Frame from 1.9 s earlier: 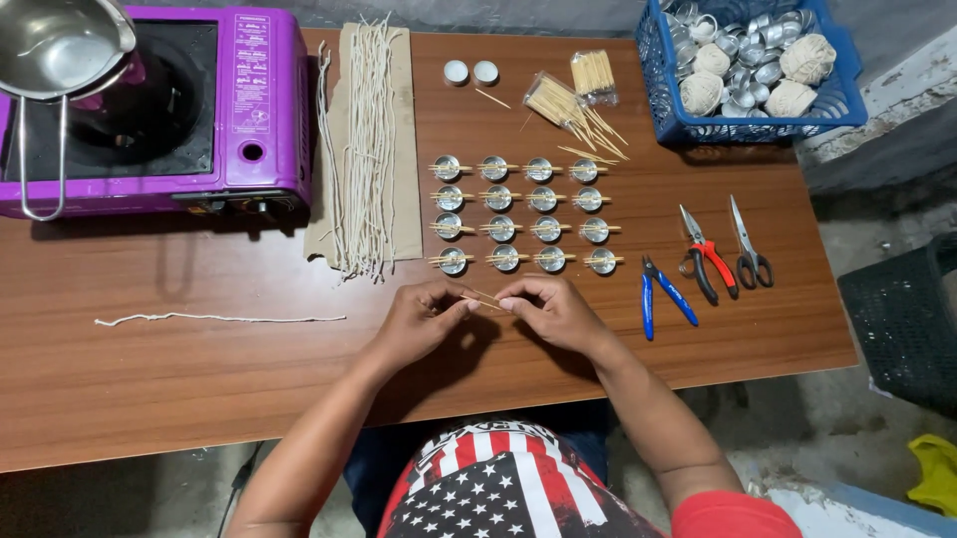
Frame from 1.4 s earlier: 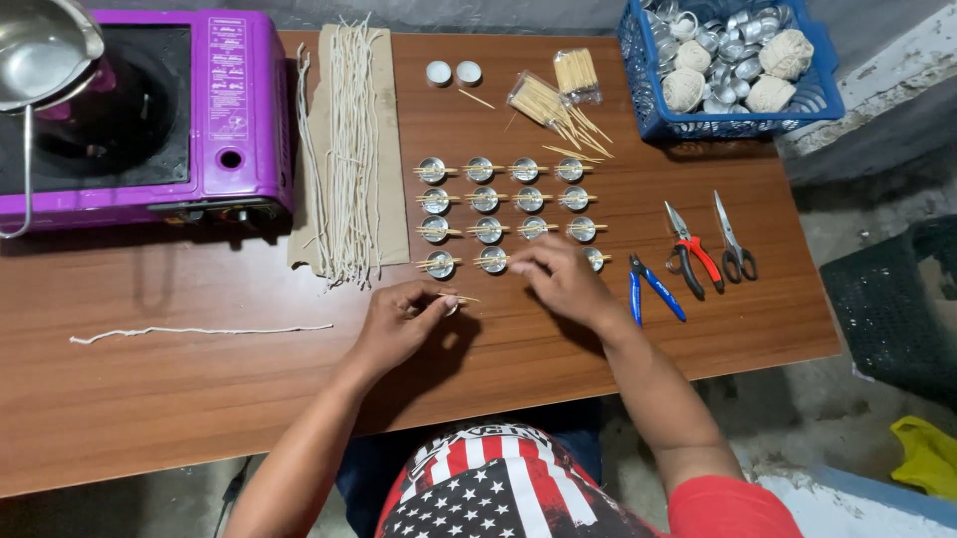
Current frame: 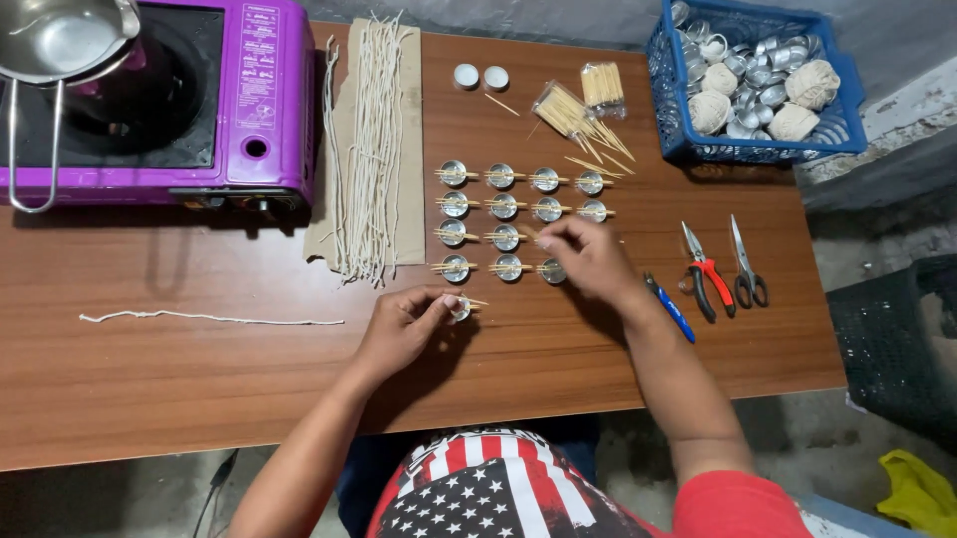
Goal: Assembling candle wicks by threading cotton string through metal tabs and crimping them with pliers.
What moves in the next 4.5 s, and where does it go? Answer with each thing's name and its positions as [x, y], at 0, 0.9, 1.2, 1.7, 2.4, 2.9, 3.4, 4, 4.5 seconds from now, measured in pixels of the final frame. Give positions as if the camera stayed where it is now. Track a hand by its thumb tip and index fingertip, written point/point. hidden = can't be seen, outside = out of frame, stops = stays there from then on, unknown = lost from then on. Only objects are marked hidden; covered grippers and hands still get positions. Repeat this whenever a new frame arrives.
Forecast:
pair of wooden toothpicks: [468, 300] [485, 331] [485, 331] [485, 329] [490, 359] [461, 326] [430, 286] [439, 295] [511, 337]
small coil of thin wire: [686, 284] [686, 284] [686, 284] [686, 284] [686, 284] [686, 284] [695, 285] [706, 286] [650, 348]
left hand: [449, 298]/[459, 291] [480, 328]/[486, 319] [478, 328]/[484, 321] [475, 321]/[478, 315] [479, 364]/[480, 355] [449, 333]/[450, 330] [425, 290]/[424, 291] [434, 299]/[436, 299] [508, 342]/[513, 339]
right hand: [546, 239]/[540, 232] [494, 335]/[491, 332] [494, 340]/[491, 333] [503, 340]/[498, 336] [505, 357]/[505, 359] [547, 324]/[542, 318] [679, 290]/[684, 288] [719, 290]/[712, 284] [673, 346]/[666, 345]

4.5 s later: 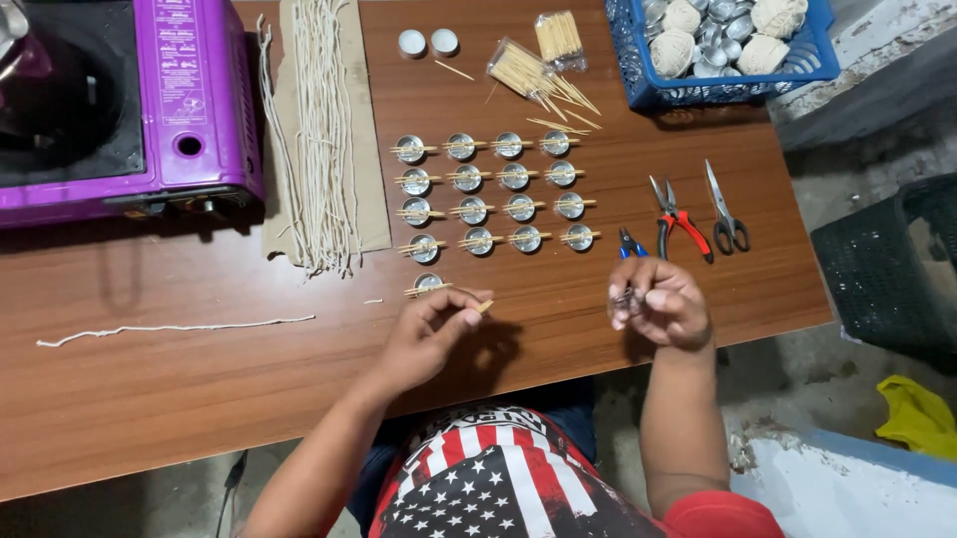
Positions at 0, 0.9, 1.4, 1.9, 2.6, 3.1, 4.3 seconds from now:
pair of wooden toothpicks: [481, 308] [490, 312] [483, 303] [494, 307] [494, 316] [503, 342] [471, 309]
small coil of thin wire: [625, 303] [496, 327] [558, 358] hidden hidden hidden hidden
left hand: [479, 313]/[484, 311] [491, 318]/[497, 315] [484, 308]/[486, 307] [493, 314]/[495, 306] [492, 323]/[495, 320] [489, 349]/[489, 355] [465, 314]/[468, 312]
right hand: [650, 299]/[643, 298] [495, 340]/[502, 318] [536, 310]/[530, 295] [495, 320]/[495, 313] [497, 328]/[498, 326] [498, 339]/[495, 337] [476, 333]/[477, 328]

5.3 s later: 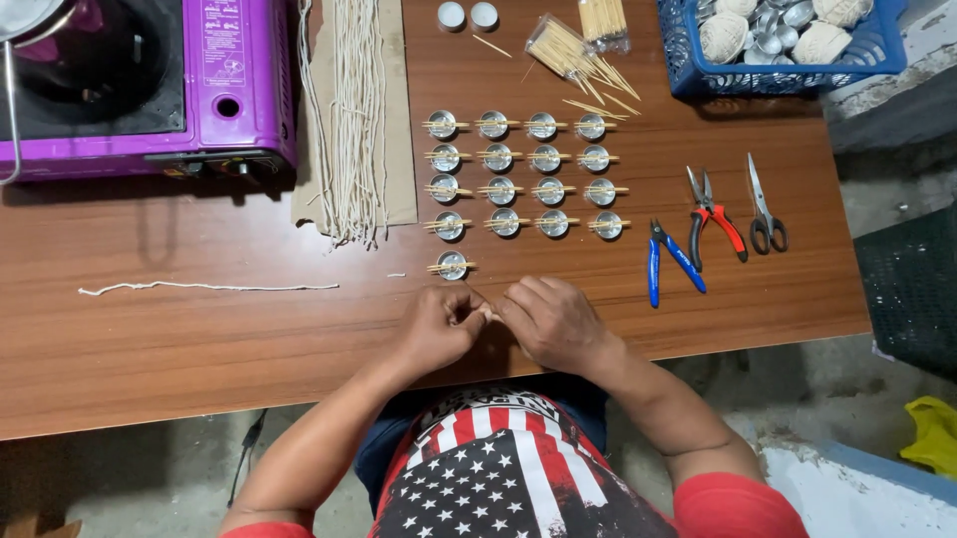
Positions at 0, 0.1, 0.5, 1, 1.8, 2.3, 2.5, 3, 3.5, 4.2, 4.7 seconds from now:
pair of wooden toothpicks: [492, 314] [491, 310] [495, 296] [501, 302] [501, 333] [486, 306] [493, 298] [508, 300] [500, 277] [499, 271] [492, 260]
small coil of thin wire: hidden hidden hidden hidden hidden hidden hidden hidden [551, 268] [548, 253] [540, 239]
blue-handled wire cutters: [665, 257] [665, 257] [665, 257] [665, 257] [665, 257] [665, 257] [665, 257] [665, 257] [660, 255] [649, 263] [652, 274]
left hand: [488, 315]/[490, 318] [485, 309]/[487, 312] [487, 298]/[490, 296] [491, 304]/[494, 304] [492, 331]/[491, 337] [480, 304]/[483, 307] [482, 302]/[488, 301] [495, 305]/[500, 303] [493, 281]/[497, 279] [493, 279]/[494, 277] [485, 267]/[487, 267]
right hand: [498, 309]/[504, 310] [501, 306]/[506, 307] [501, 306]/[495, 306] [505, 314]/[506, 312] [504, 325]/[503, 320] [498, 309]/[501, 309] [498, 312]/[493, 309] [525, 310]/[526, 306] [636, 270]/[675, 247] [629, 286]/[661, 253] [628, 297]/[662, 270]

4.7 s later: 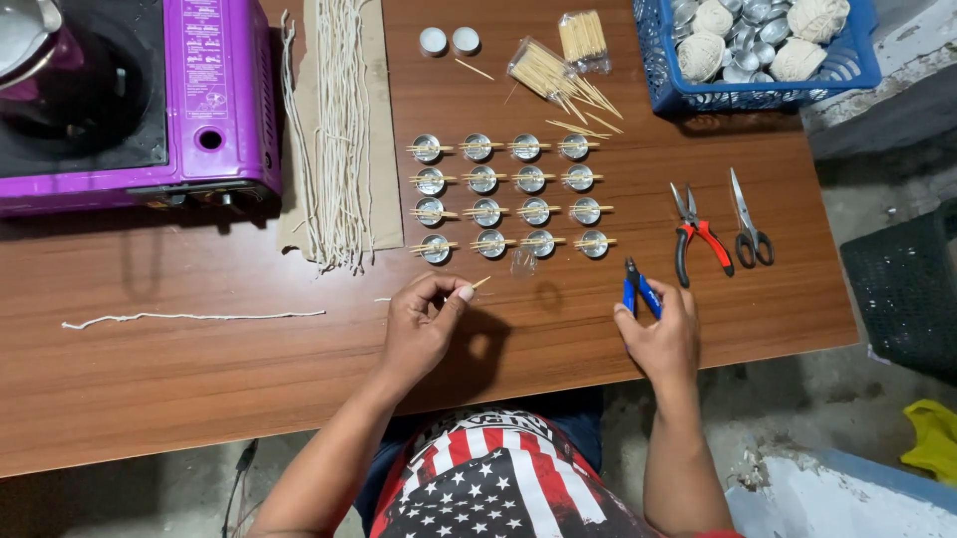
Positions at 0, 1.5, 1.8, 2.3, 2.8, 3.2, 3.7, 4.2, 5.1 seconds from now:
pair of wooden toothpicks: [476, 284] [483, 297] [486, 296] [487, 297] [485, 298] [487, 298] [499, 301] [500, 298] [460, 262]
small coil of thin wire: [523, 262] [530, 271] [532, 267] [530, 266] [528, 264] [528, 266] [521, 271] [524, 322] [551, 339]
blue-handled wire cutters: [639, 291] [503, 345] [507, 346] [502, 345] [504, 346] [505, 347] [514, 352] [518, 355] [638, 267]
left hand: [469, 291]/[471, 291] [477, 302]/[479, 302] [480, 301]/[482, 302] [481, 301]/[483, 302] [480, 301]/[482, 302] [482, 303]/[484, 304] [492, 306]/[494, 304] [494, 307]/[495, 305] [451, 269]/[455, 268]
right hand: [616, 314]/[648, 287] [505, 343]/[486, 343] [509, 344]/[490, 344] [506, 344]/[485, 345] [505, 343]/[488, 343] [508, 343]/[489, 342] [511, 347]/[494, 353] [521, 344]/[497, 350] [630, 277]/[650, 241]

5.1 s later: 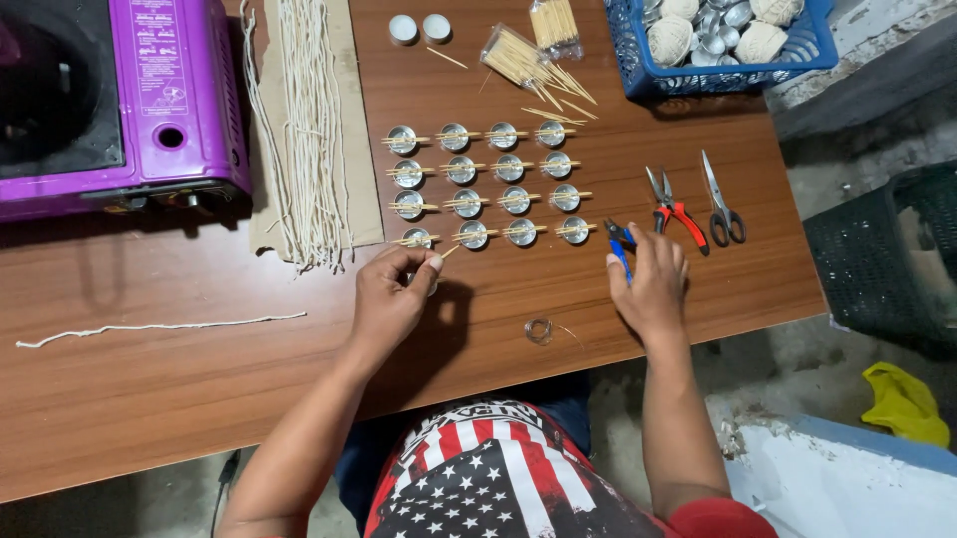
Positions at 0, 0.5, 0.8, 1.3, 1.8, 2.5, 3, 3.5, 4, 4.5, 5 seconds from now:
pair of wooden toothpicks: [444, 256] [448, 259] [446, 263] [439, 265] [436, 265] stops
small coil of thin wire: [538, 329] [538, 329] [538, 329] [557, 300] [612, 256] [685, 199] stops
toothpick holder with short wick: [574, 230] [619, 221] [623, 225] [623, 225] [623, 225] [620, 220] [545, 263] [539, 274] [574, 229] stops
left hand: [436, 263]/[439, 262] [441, 270]/[442, 268] [439, 269]/[441, 269] [433, 272]/[434, 270] [432, 273]/[433, 271] [433, 278]/[435, 277] stops
right hand: [611, 262]/[629, 226] [599, 264]/[622, 234] [551, 321]/[548, 296] [559, 302]/[555, 297] [667, 200]/[671, 192] [619, 224]/[627, 228] [604, 238]/[598, 234] [555, 273]/[557, 270] [599, 228]/[599, 226] [591, 226]/[590, 223] [614, 270]/[639, 239]

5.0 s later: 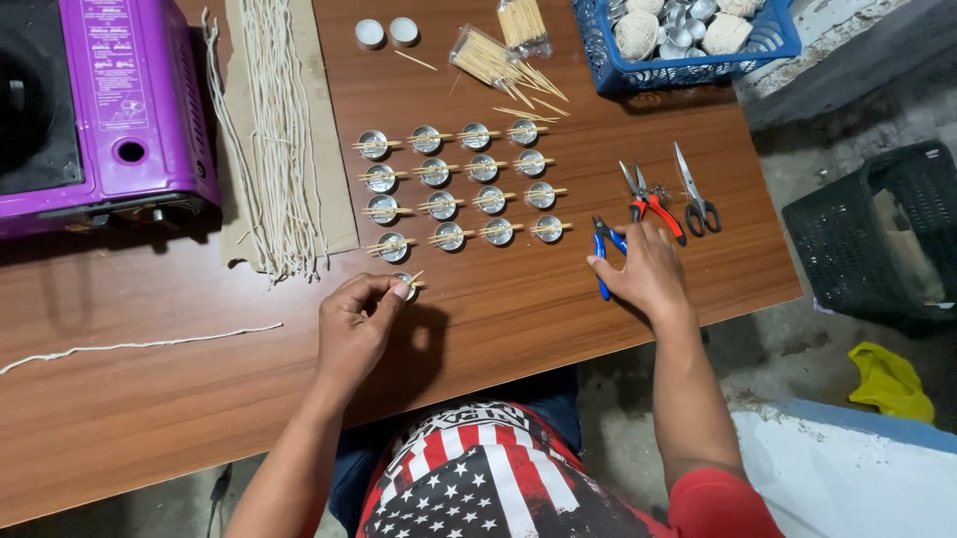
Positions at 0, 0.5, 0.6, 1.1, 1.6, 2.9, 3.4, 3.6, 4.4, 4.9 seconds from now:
pair of wooden toothpicks: [411, 279] [412, 284] [415, 284] [431, 294] [457, 307] [432, 311] [429, 331] [426, 339] [423, 348] [428, 341]
blue-handled wire cutters: [606, 250] [625, 222] [629, 216] [634, 217] stops
red and black needle-nose pliers: [646, 203] [650, 197] [656, 191] [660, 188] [662, 203] stops
left hand: [407, 288]/[408, 286] [409, 293]/[410, 289] [409, 292]/[412, 291] [427, 302]/[428, 300] [449, 317]/[453, 312] [423, 322]/[425, 313] [417, 343]/[419, 335] [417, 348]/[417, 342] [409, 362]/[412, 350] [416, 356]/[416, 355]
right hand: [595, 268]/[618, 236] [612, 227]/[633, 194] [618, 219]/[639, 189] [626, 215]/[646, 191] [467, 303]/[465, 298] [447, 306]/[442, 302] [442, 323]/[437, 321] [438, 333]/[434, 333] stops

